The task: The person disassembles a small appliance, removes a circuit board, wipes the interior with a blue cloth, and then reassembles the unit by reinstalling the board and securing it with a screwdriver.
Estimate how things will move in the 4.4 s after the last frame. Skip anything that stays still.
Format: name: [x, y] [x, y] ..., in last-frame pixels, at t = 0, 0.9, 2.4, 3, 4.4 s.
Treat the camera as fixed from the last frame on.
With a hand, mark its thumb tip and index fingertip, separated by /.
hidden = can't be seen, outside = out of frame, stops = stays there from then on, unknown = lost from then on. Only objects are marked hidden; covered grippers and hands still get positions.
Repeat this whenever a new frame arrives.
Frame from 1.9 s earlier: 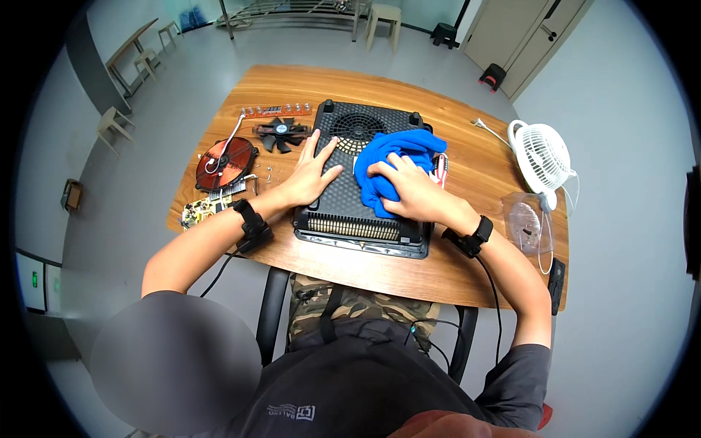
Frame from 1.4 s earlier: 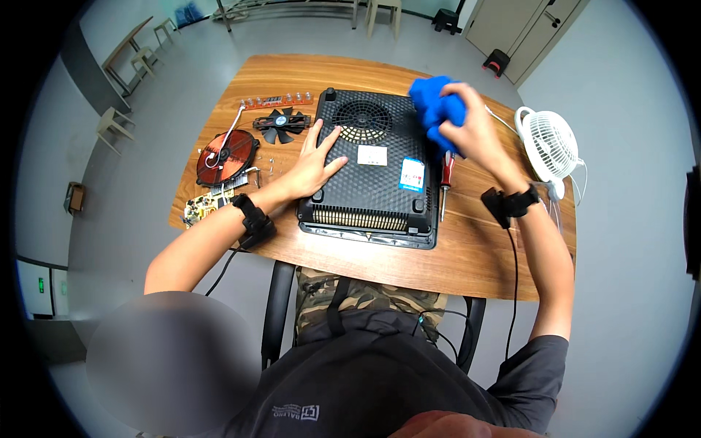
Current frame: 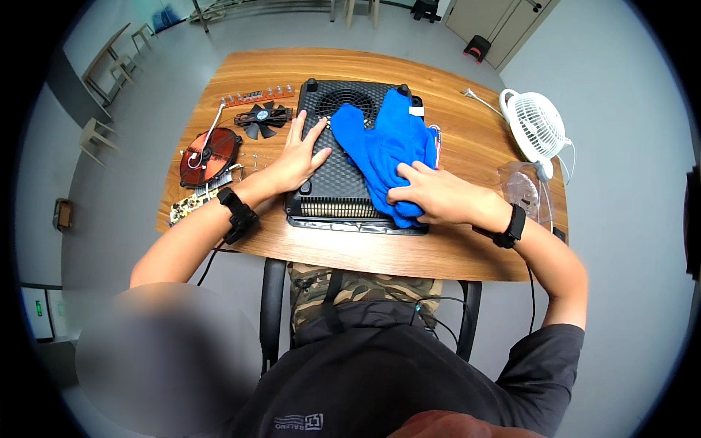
blue cloth: [389, 151] [380, 137] [391, 90] [428, 101] [630, 134]
right hand: [419, 215]/[389, 199] [428, 189]/[404, 166] [376, 148]/[348, 129] [372, 149]/[347, 127] [465, 82]/[446, 53]

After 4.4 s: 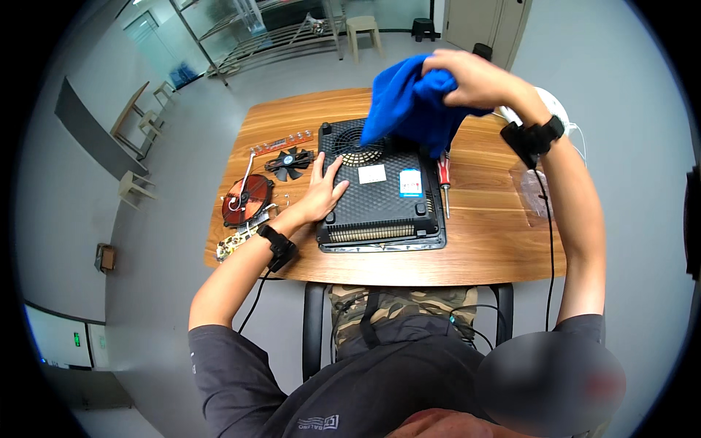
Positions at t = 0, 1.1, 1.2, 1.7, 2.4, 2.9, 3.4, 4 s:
blue cloth: [414, 104] [472, 130] [487, 135] stops
black plastic appliance casing: [375, 181] [375, 178] [376, 178] [372, 176] [375, 168] [403, 146] [446, 137] [429, 125]
left hand: [345, 185]/[338, 159] [346, 185]/[338, 158] [347, 185]/[339, 157] [334, 176]/[316, 162] [326, 149]/[309, 150] [363, 90]/[360, 82] [396, 119]/[397, 112] [375, 150]/[366, 149]
right hand: [447, 97]/[424, 76] [457, 138]/[444, 111] [441, 135]/[429, 109] [380, 180]/[380, 146] [384, 158]/[394, 135] [361, 89]/[400, 86] [437, 81]/[462, 92] [471, 78]/[492, 100]

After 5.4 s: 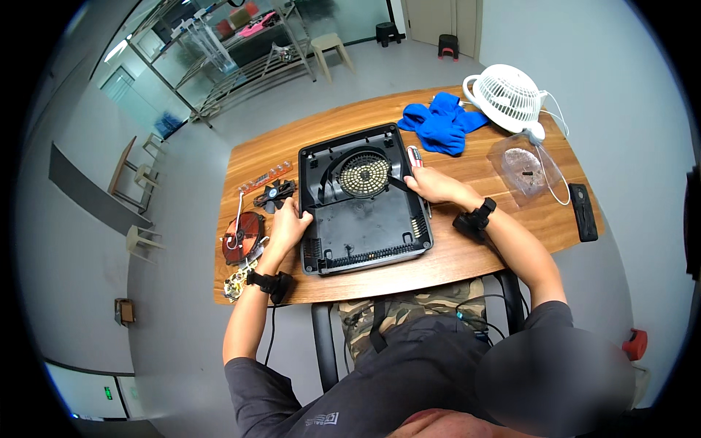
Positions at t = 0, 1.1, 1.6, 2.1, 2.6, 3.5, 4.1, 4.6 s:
left hand: [308, 212]/[296, 212] [296, 215]/[289, 208] [305, 214]/[293, 208] [311, 211]/[300, 207] [300, 207]/[288, 200] [232, 231]/[228, 238] [233, 250]/[238, 253] [237, 259]/[243, 264]
right hand: [405, 178]/[415, 183] [398, 185]/[407, 190] [402, 183]/[416, 190] [408, 164]/[422, 163] [408, 164]/[424, 164] [277, 230]/[277, 212] [262, 219]/[269, 213] [256, 215]/[266, 220]

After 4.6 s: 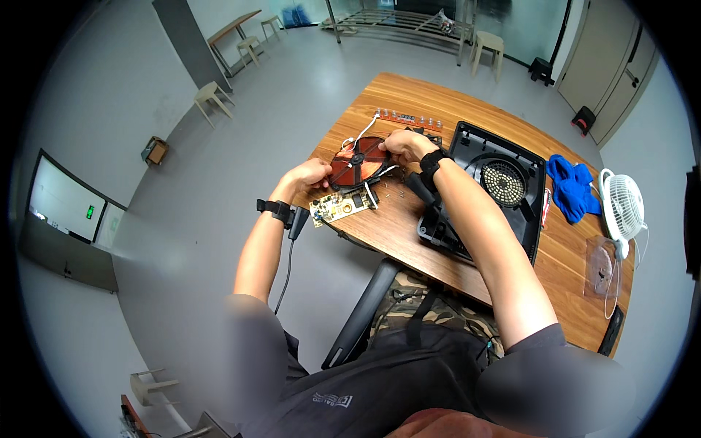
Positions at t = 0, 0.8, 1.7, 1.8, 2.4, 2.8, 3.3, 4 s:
round copper induction coil: [359, 161] [381, 162] [406, 142] [417, 140] [484, 135] [525, 153] [508, 168] [499, 174]
yellow circuit board with heat sink: [343, 205] [363, 209] [385, 204] [391, 204] [451, 202] [493, 214] [491, 225] [487, 230]
left hand: [330, 170]/[332, 179] [350, 221]/[345, 191] [363, 218]/[361, 182] [369, 217]/[368, 181] [422, 212]/[427, 175] [466, 219]/[477, 184] [465, 229]/[480, 196] [467, 237]/[476, 208]
right hand: [380, 145]/[384, 155] [406, 146]/[406, 152] [437, 130]/[437, 137] [446, 129]/[446, 136] [517, 130]/[516, 139] [555, 157]/[553, 164] [536, 171]/[536, 174] [523, 175]/[524, 187]

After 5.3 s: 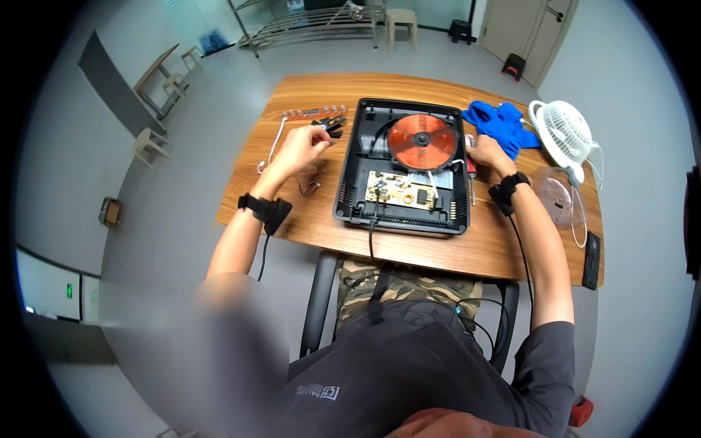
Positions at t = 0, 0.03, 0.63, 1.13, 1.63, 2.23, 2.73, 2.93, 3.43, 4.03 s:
red and white screwdriver: [471, 164] [471, 164] [468, 163] [470, 163] [471, 164] [474, 98] [385, 108] [379, 114] [379, 124] [385, 121]
small metal screw: hidden hidden hidden hidden hidden [365, 154] [369, 172] [367, 171] [370, 171] [373, 168]
left hand: [327, 143]/[326, 141] [320, 144]/[319, 141] [313, 174]/[313, 167] [322, 170]/[326, 167] [322, 165]/[324, 163] [359, 154]/[359, 159] [368, 173]/[367, 173] stops
right hand: [460, 144]/[475, 148] [460, 145]/[475, 148] [460, 149]/[473, 146] [458, 148]/[474, 147] [458, 146]/[472, 147] [462, 70]/[471, 86] [361, 90]/[377, 87] [354, 100]/[370, 92] [353, 113]/[369, 101] [359, 107]/[376, 99]

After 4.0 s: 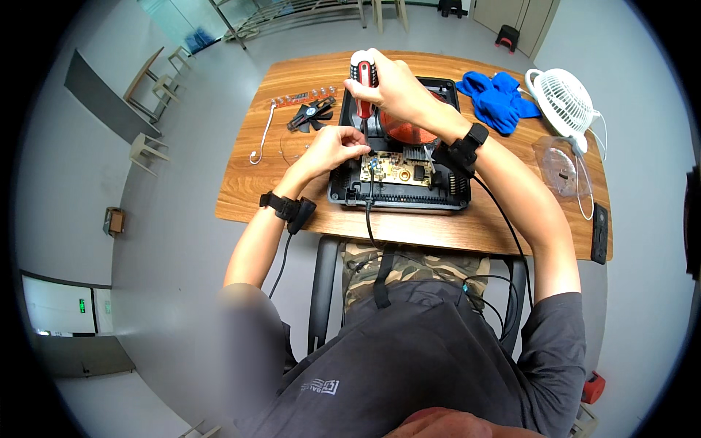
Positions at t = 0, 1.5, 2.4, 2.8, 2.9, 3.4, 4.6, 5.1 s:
red and white screwdriver: [364, 93] [360, 111] [367, 110] [381, 102] [380, 102] [382, 95] [361, 102] [362, 107]
left hand: [367, 150]/[360, 148] [367, 158]/[358, 153] [357, 166]/[356, 150] [357, 181]/[365, 155] [359, 182]/[365, 156] [360, 183]/[367, 158] [360, 179]/[367, 155] [357, 178]/[364, 156]
right hand: [346, 84]/[363, 75] [347, 119]/[359, 93] [351, 113]/[356, 77] [367, 104]/[376, 69] [370, 103]/[378, 70] [377, 99]/[387, 68] [362, 113]/[362, 72] [361, 112]/[363, 76]

